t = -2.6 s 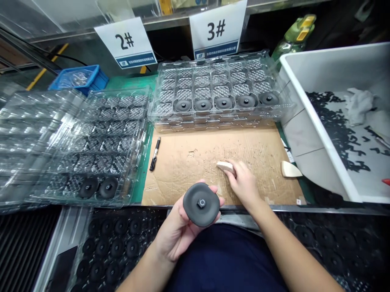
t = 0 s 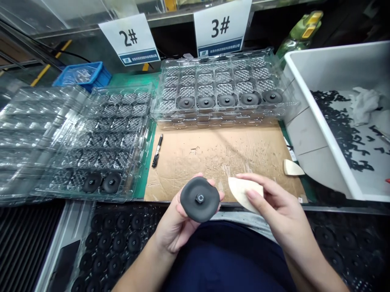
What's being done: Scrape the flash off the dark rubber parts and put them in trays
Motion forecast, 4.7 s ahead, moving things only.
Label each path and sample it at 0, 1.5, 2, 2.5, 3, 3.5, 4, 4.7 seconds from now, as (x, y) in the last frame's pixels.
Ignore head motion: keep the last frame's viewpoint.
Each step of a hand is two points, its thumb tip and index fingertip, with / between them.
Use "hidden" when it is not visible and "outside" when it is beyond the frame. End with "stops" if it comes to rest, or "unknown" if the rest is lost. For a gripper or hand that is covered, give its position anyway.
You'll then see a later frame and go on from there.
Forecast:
dark round rubber part: (200, 199) (202, 212) (206, 212) (200, 220) (197, 197) (197, 199) (198, 200) (203, 212)
cream wedge-shaped scraper: (244, 192) (216, 185) (206, 195) (172, 211) (219, 181) (182, 183) (206, 177) (183, 200)
left hand: (186, 203)/(199, 177) (202, 215)/(212, 192) (211, 213)/(214, 193) (196, 210)/(203, 183) (183, 203)/(197, 179) (196, 199)/(199, 181) (188, 203)/(201, 180) (193, 208)/(206, 184)
right hand: (244, 190)/(237, 179) (224, 182)/(215, 177) (211, 208)/(193, 205) (206, 203)/(183, 203) (223, 183)/(215, 177) (197, 200)/(181, 186) (220, 180)/(205, 174) (221, 202)/(197, 198)

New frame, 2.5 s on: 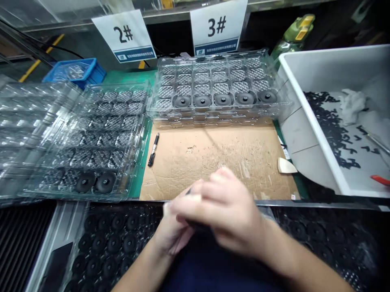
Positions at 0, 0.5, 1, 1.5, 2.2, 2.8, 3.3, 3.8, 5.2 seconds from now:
dark round rubber part: (196, 217) (193, 195) (194, 196) (195, 197) (199, 209) (187, 200) (181, 219) (172, 204) (188, 215)
cream wedge-shaped scraper: (168, 208) (216, 180) (179, 181) (203, 175) (180, 197) (207, 183) (176, 208) (188, 242) hidden
left hand: (193, 207)/(200, 181) (179, 200)/(194, 177) (192, 196)/(196, 179) (184, 201)/(198, 178) (189, 206)/(203, 182) (174, 207)/(188, 181) (185, 215)/(197, 199) (162, 209)/(182, 183) (195, 206)/(203, 188)
right hand: (202, 200)/(180, 200) (220, 182)/(212, 175) (193, 197)/(178, 183) (216, 177)/(201, 171) (217, 199)/(194, 196) (211, 179)/(204, 174) (190, 217)/(172, 220) (209, 225)/(188, 230) (191, 196)/(171, 194)

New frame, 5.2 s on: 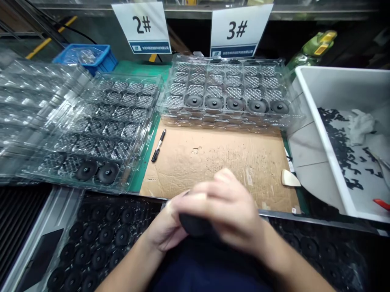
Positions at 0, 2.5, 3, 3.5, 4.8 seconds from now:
dark round rubber part: (195, 217) outside hidden hidden hidden
cream wedge-shaped scraper: hidden hidden hidden (200, 183) (212, 135)
left hand: (203, 209)/(211, 192) outside outside (125, 236)/(138, 228) (171, 166)/(180, 164)

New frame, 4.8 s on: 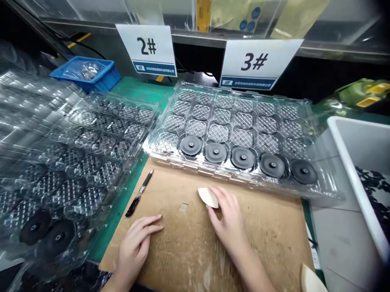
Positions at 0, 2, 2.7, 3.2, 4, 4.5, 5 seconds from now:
right hand: (212, 205)/(209, 189) (181, 231)/(184, 225) (192, 226)/(182, 221) (185, 227)/(183, 225) (181, 231)/(182, 225) (181, 230)/(182, 224) (191, 225)/(181, 212)

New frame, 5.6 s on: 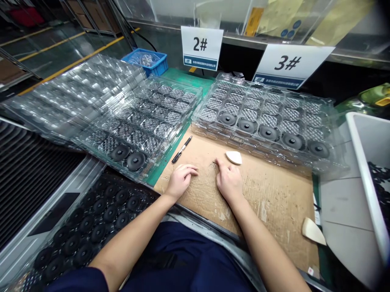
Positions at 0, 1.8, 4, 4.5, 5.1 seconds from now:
right hand: (221, 172)/(217, 158) (221, 174)/(215, 164) (221, 173)/(216, 159) (221, 173)/(215, 160) outside/(389, 130)

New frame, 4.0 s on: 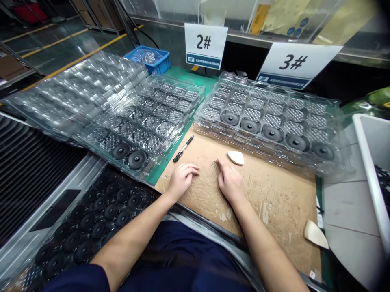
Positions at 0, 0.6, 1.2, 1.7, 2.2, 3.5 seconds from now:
dark round rubber part: hidden hidden hidden (379, 160) outside (188, 175)
right hand: (223, 173)/(218, 159) (222, 173)/(217, 160) outside (374, 160)/(380, 159) outside (234, 154)/(235, 148)

